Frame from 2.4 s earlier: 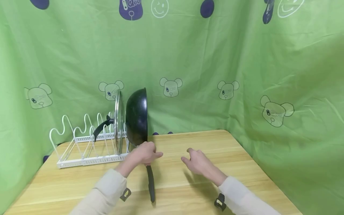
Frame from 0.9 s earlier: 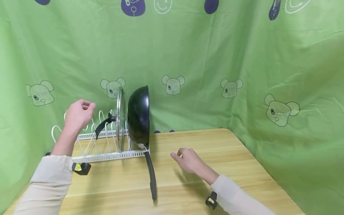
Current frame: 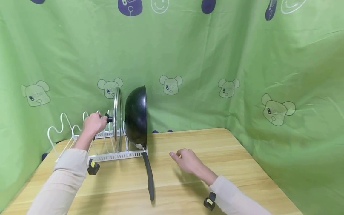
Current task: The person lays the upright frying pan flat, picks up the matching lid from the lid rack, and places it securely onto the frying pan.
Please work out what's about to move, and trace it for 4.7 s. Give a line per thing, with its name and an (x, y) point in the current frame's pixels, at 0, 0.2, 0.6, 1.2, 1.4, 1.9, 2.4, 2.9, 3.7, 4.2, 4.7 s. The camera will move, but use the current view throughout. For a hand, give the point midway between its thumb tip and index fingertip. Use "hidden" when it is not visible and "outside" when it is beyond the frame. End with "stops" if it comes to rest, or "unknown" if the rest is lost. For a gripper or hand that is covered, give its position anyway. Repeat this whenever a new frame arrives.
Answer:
left hand: (114, 117) (116, 121) (114, 123) (114, 125) (115, 124) stops
right hand: (181, 155) (181, 156) (179, 157) (179, 159) (178, 160) (174, 159) (168, 158) (159, 158) (152, 159) stops

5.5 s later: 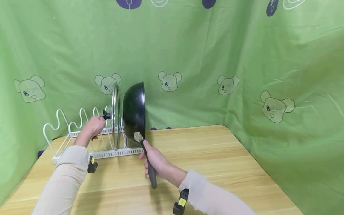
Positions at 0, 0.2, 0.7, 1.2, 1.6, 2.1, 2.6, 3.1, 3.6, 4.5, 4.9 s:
black frying pan: (134, 113) (134, 113) (134, 113) (134, 112) (134, 113) (134, 113) (134, 112) (135, 113) (135, 112) (136, 105) (136, 98)

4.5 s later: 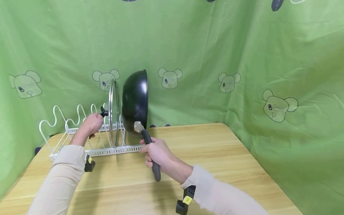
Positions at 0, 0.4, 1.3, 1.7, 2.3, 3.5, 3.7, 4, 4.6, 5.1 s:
black frying pan: (135, 103) (135, 96) (143, 73) (161, 67) (179, 76) (183, 102) (184, 105) (186, 112) (187, 119) (185, 124)
right hand: (148, 147) (150, 141) (158, 121) (174, 115) (192, 118) (206, 137) (207, 140) (208, 146) (207, 151) (202, 159)

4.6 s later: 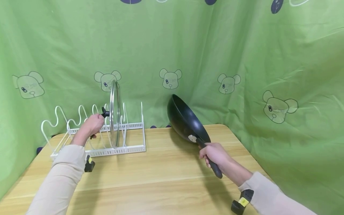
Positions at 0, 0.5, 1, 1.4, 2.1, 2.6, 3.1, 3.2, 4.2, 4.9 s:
black frying pan: (188, 120) (185, 125) (178, 130) stops
right hand: (207, 152) (202, 160) (193, 167) (190, 167) (193, 165) (193, 161) stops

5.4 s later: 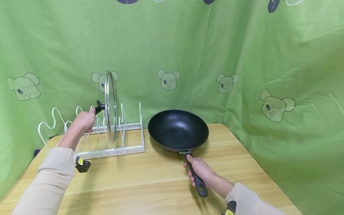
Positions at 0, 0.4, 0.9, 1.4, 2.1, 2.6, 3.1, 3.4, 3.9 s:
glass lid with black handle: (110, 107) (107, 98) (109, 94) (118, 89) (125, 76) (149, 80) (169, 95) (176, 109) (179, 121)
left hand: (105, 115) (101, 108) (103, 100) (110, 93) (118, 86) (139, 88) (158, 98) (164, 107) (172, 116)

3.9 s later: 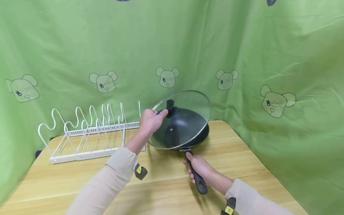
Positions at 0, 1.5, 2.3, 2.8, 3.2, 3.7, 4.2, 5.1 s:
glass lid with black handle: (178, 119) (176, 129) (175, 129) (174, 131) (174, 130) (176, 127) stops
left hand: (171, 115) (181, 122) (180, 124) (176, 127) (177, 127) (182, 124) stops

